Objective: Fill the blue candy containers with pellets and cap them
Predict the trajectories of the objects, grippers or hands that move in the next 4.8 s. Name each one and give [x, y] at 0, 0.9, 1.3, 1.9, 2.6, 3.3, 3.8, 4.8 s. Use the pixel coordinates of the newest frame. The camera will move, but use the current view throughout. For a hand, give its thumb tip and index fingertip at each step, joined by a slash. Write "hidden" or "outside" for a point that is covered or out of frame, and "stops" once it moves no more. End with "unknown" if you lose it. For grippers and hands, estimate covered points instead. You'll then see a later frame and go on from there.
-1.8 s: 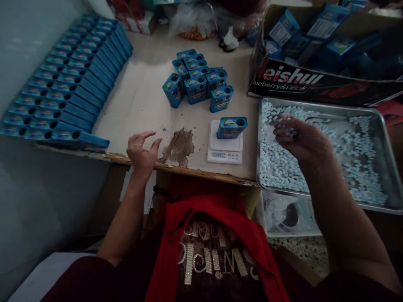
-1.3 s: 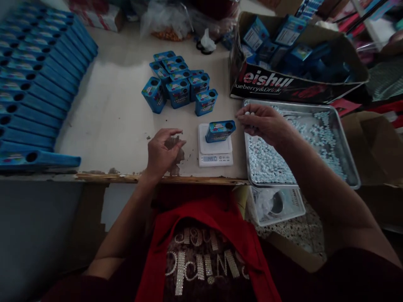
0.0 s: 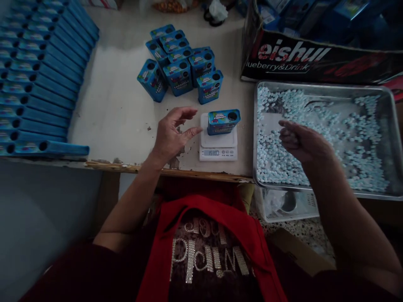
blue candy container: [224, 122] [226, 120] [246, 114] [260, 117] [257, 122] [81, 112] [58, 136] [65, 142]
blue candy container: [210, 87] [210, 87] [210, 87] [210, 87] [210, 87] [212, 87] [220, 95] [223, 123]
left hand: [203, 128]/[196, 111] [229, 129]/[225, 108] [240, 121]/[257, 117] [256, 126]/[269, 124] [261, 129]/[261, 115] [92, 117]/[92, 99] [66, 140]/[71, 124] unknown
right hand: [280, 126]/[283, 124] [254, 88]/[254, 99] [274, 119]/[268, 119] [273, 128]/[274, 124] [271, 118]/[271, 123] [220, 87]/[218, 78] [222, 93]/[229, 92] [225, 127]/[227, 128]

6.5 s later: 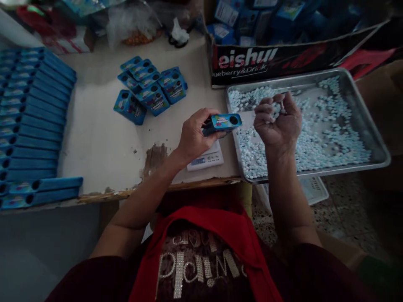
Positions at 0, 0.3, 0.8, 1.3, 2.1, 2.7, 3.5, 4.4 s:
blue candy container: [222, 123] [243, 124] [256, 125] [200, 131] [197, 135] [197, 135] [241, 125] [228, 120]
handful of pale blue pellets: [276, 109] [283, 109] [291, 116] hidden hidden hidden hidden hidden
left hand: [223, 133]/[219, 118] [246, 133]/[248, 117] [257, 132]/[260, 117] [208, 138]/[196, 124] [155, 145]/[146, 139] [188, 149]/[172, 130] [231, 124]/[240, 120] [224, 124]/[219, 114]
right hand: [286, 81]/[277, 102] [318, 60]/[283, 89] [339, 70]/[304, 94] [271, 117]/[269, 119] [267, 123]/[272, 126] [254, 130]/[259, 128] [254, 117]/[251, 120] [254, 121]/[251, 120]

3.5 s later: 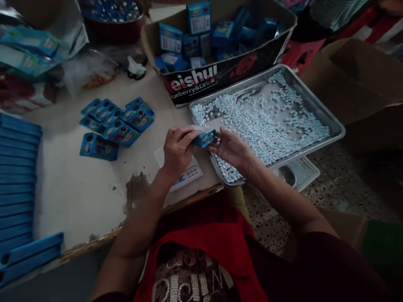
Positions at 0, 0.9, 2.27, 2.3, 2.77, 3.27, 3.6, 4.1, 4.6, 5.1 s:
blue candy container: [203, 137] [190, 135] [160, 160] [160, 160] [154, 152] outside [12, 239] [30, 231] [2, 243] [2, 243]
blue candy container: [99, 147] [99, 147] [99, 147] [99, 147] [99, 147] [95, 148] [97, 155] [159, 156] [156, 158] [156, 158]
left hand: [195, 138]/[202, 132] [188, 140]/[182, 131] [115, 188]/[106, 183] [118, 186]/[109, 181] [150, 157]/[150, 146] outside [38, 231]/[36, 214] [43, 227]/[33, 215] [66, 211]/[59, 197] [114, 212]/[112, 199]
right hand: [217, 124]/[214, 129] [217, 129]/[213, 129] [160, 147]/[162, 144] [161, 147]/[162, 144] [174, 131]/[174, 127] [94, 137]/[102, 139] [101, 147]/[114, 145] [166, 153]/[175, 152] [233, 167]/[220, 147] [221, 159]/[224, 157]

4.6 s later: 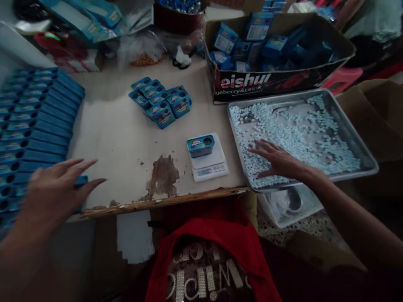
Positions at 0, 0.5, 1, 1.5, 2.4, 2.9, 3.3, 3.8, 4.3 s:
left hand: [110, 171]/[108, 157] [141, 185]/[142, 172] [168, 167]/[168, 156] [177, 167]/[174, 154] [188, 162]/[181, 148] [181, 165]/[174, 150] [180, 169]/[173, 152] [186, 168]/[178, 151] [186, 165]/[178, 148]
right hand: [260, 176]/[251, 154] [252, 166]/[254, 164] [291, 142]/[294, 135] [277, 140]/[288, 144] [203, 141]/[205, 142] [208, 125]/[219, 128] [223, 128]/[227, 131] [210, 127]/[212, 133] [229, 114]/[228, 118]

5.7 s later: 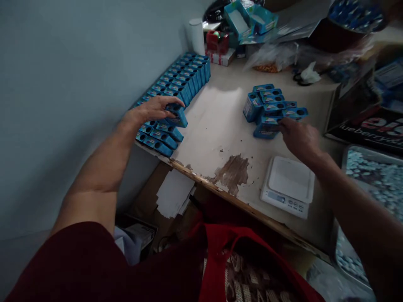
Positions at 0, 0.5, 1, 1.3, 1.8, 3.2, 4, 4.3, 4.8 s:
blue candy container: hidden [180, 132] [192, 133] stops
blue candy container: [268, 127] [302, 168] [302, 171] [302, 171] [302, 171] [302, 171] [302, 171] [302, 171] [309, 174]
right hand: [277, 126]/[279, 130] [317, 174]/[312, 170] outside outside/[395, 230] [349, 174]/[354, 181] [325, 178]/[315, 173] [320, 171]/[312, 168] [324, 164]/[329, 164] [388, 199]/outside

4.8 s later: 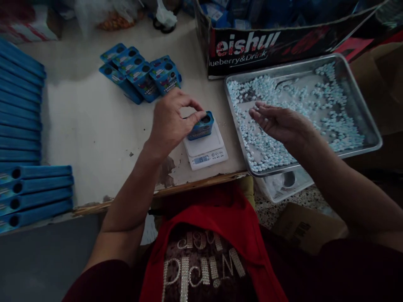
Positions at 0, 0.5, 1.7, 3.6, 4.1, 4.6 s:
blue candy container: [201, 126] [197, 125] [197, 125] [44, 160] [38, 160] [29, 160]
blue candy container: [167, 77] [167, 77] [167, 77] [203, 126] stops
left hand: [201, 112]/[200, 110] [152, 122]/[137, 112] [168, 131]/[160, 120] [52, 156]/[39, 133] unknown
right hand: [254, 109]/[261, 102] [219, 108]/[225, 102] [242, 112]/[244, 102] [210, 126]/[213, 122] [267, 142]/[279, 121] [263, 120]/[266, 121]

